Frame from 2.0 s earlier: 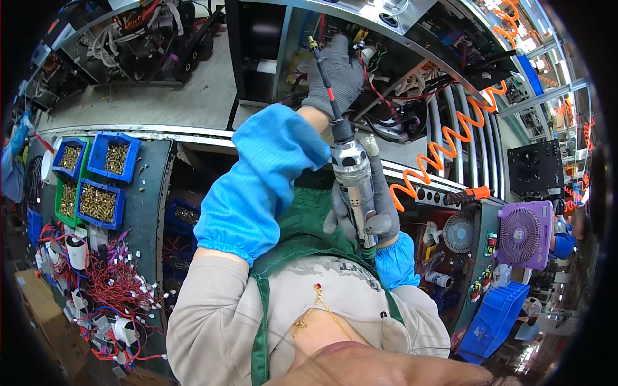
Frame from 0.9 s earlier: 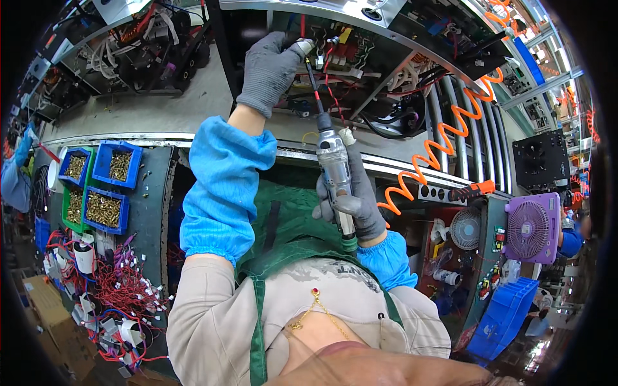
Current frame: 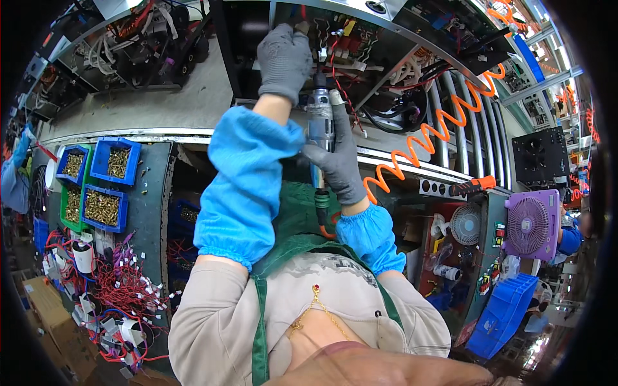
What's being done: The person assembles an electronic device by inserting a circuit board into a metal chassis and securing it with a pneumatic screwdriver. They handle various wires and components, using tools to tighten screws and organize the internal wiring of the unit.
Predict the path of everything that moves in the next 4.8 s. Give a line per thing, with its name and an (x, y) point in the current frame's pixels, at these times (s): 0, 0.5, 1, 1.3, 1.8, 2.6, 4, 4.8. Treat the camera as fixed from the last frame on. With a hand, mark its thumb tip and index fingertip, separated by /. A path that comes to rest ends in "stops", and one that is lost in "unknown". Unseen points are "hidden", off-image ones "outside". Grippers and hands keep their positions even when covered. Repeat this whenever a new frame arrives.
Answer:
silver pneumatic screwdriver: (321, 130) (325, 129) (331, 131) (322, 126) (322, 126) (323, 133) (400, 219) (425, 198)
left hand: (299, 32)/(294, 33) (281, 37)/(293, 23) (292, 30)/(290, 34) (283, 34)/(282, 39) (288, 35)/(286, 40) (274, 38)/(274, 36) (331, 160)/(335, 152) (403, 96)/(404, 100)
right hand: (308, 151)/(332, 97) (329, 147)/(339, 98) (351, 133)/(342, 95) (341, 131)/(341, 84) (328, 128)/(341, 84) (315, 136)/(332, 86) (400, 236)/(397, 200) (419, 227)/(430, 174)

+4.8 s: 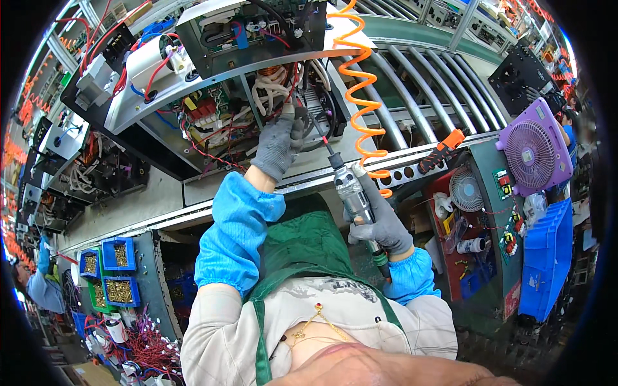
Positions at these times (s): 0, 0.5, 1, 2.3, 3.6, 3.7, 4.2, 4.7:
silver pneumatic screwdriver: (356, 201) (346, 199) (347, 196) (367, 182) (373, 122) (377, 119) (389, 105) (394, 106)
red cable with ring terminal: (294, 85) (293, 85) (292, 82) (301, 101) (288, 97) (288, 97) (288, 104) hidden
left hand: (294, 114)/(300, 116) (285, 109)/(287, 116) (287, 104)/(291, 114) (300, 80)/(303, 77) (292, 36)/(294, 29) (299, 33)/(299, 27) (311, 34)/(306, 29) (340, 58)/(346, 38)
right hand: (356, 234)/(357, 172) (348, 232)/(344, 173) (351, 229)/(345, 166) (369, 222)/(365, 150) (389, 163)/(367, 83) (391, 158)/(371, 81) (389, 133)/(365, 76) (369, 129)/(361, 70)

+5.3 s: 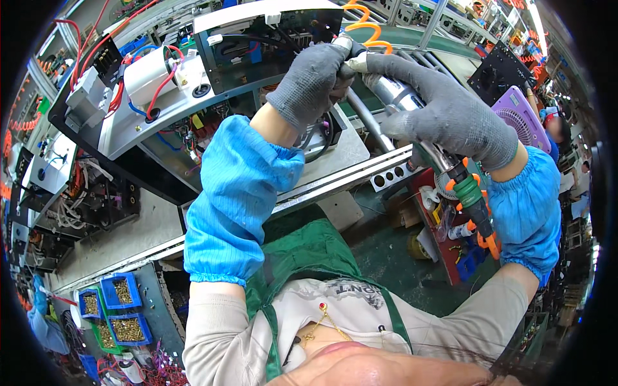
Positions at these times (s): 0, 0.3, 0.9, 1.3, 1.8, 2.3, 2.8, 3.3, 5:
silver pneumatic screwdriver: (410, 108) (405, 106) (390, 151) (375, 193) (372, 188) (373, 187) (380, 180) (399, 183) (386, 138)
red cable with ring terminal: hidden hidden (300, 91) (303, 87) (294, 86) (300, 82) (301, 101) (305, 108) hidden
left hand: (351, 76)/(355, 65) (350, 75)/(355, 71) (319, 106)/(324, 112) (300, 116)/(302, 106) (290, 91)/(291, 89) (302, 87)/(306, 85) (286, 48)/(292, 62) (301, 65)/(295, 63) (318, 69)/(306, 52)
right hand: (388, 128)/(364, 78) (386, 123)/(358, 72) (402, 199)/(376, 128) (382, 224)/(364, 165) (381, 221)/(361, 160) (388, 220)/(359, 158) (402, 218)/(374, 150) (417, 220)/(400, 151) (399, 170)/(372, 104)

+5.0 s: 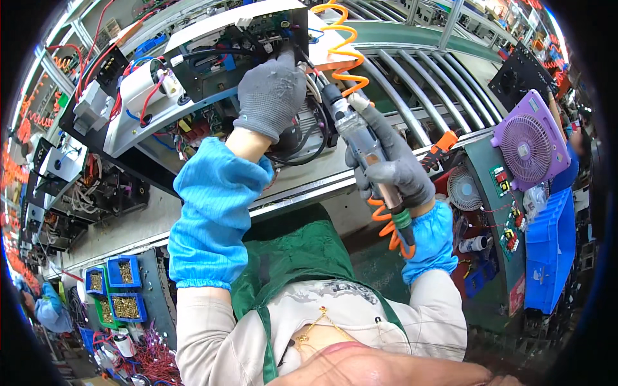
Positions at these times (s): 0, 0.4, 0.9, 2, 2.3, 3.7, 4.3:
silver pneumatic screwdriver: (363, 143) (364, 133) (355, 131) (355, 126) (350, 124) (330, 161) (330, 165)
left hand: (300, 71)/(290, 54) (307, 87)/(297, 70) (307, 90)/(299, 70) (302, 88)/(298, 68) (303, 90)/(300, 70) (250, 235)/(251, 225) (116, 309)/(115, 311)
right hand: (373, 178)/(353, 106) (371, 159)/(347, 88) (342, 156)/(331, 87) (332, 141)/(330, 78) (334, 143)/(330, 84) (329, 173)/(332, 158) (326, 172)/(328, 155)

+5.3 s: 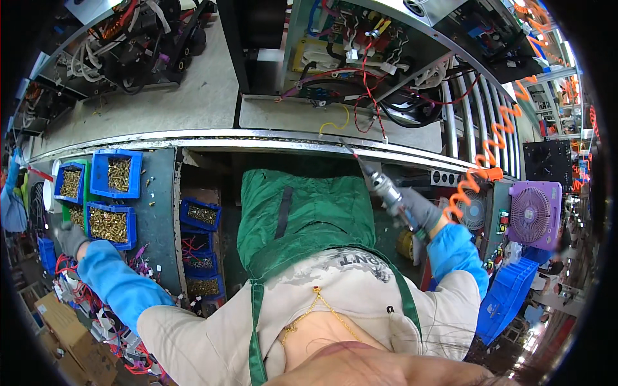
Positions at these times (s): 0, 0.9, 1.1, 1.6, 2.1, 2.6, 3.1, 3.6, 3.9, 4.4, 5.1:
silver pneumatic screwdriver: (391, 198) (346, 193) (348, 194) (348, 193) (351, 193) (368, 182) (361, 184) (346, 181) (345, 182) (339, 174) (341, 167)
left hand: (70, 221)/(69, 223) (286, 111)/(291, 117) (295, 111)/(298, 119) (296, 109)/(299, 119) (303, 108)/(309, 118) (314, 109)/(309, 104) (261, 103)/(266, 100) (285, 104)/(282, 96) (290, 106)/(287, 97) (287, 103)/(285, 92) (296, 94)/(293, 88)
right hand: (392, 210)/(386, 203) (349, 222)/(345, 165) (352, 223)/(347, 165) (350, 222)/(345, 165) (355, 222)/(348, 167) (368, 212)/(370, 158) (363, 213)/(361, 159) (349, 208)/(344, 155) (348, 207)/(341, 156) (342, 196)/(336, 149) (344, 182)/(339, 142)

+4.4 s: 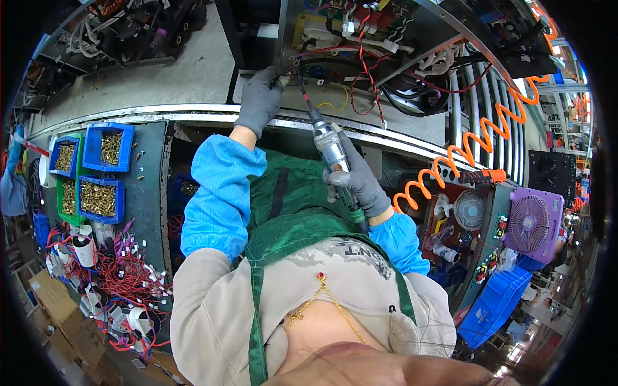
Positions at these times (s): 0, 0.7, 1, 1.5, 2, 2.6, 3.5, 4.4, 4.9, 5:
silver pneumatic screwdriver: (333, 156) (336, 150) (338, 149) (334, 145) (327, 133) (310, 132) (305, 129) (336, 171) (348, 173) (346, 174)
red wire with purple sleeve: (315, 51) (316, 51) (316, 51) (321, 68) (321, 63) (318, 61) (322, 56) (316, 63) stops
left hand: (285, 80)/(284, 69) (296, 73)/(294, 66) (296, 74)/(294, 65) (294, 72)/(295, 59) (303, 50)/(302, 38) (299, 48)/(298, 44) (300, 62)/(302, 56) (285, 100)/(287, 95) (299, 90)/(302, 92) (302, 89)/(306, 92)
right hand: (334, 180)/(333, 131) (337, 165)/(336, 124) (342, 163)/(335, 126) (336, 162)/(335, 122) (318, 148)/(330, 111) (299, 143)/(312, 107) (292, 134)/(314, 101) (334, 196)/(336, 145) (346, 200)/(347, 150) (344, 201)/(345, 151)

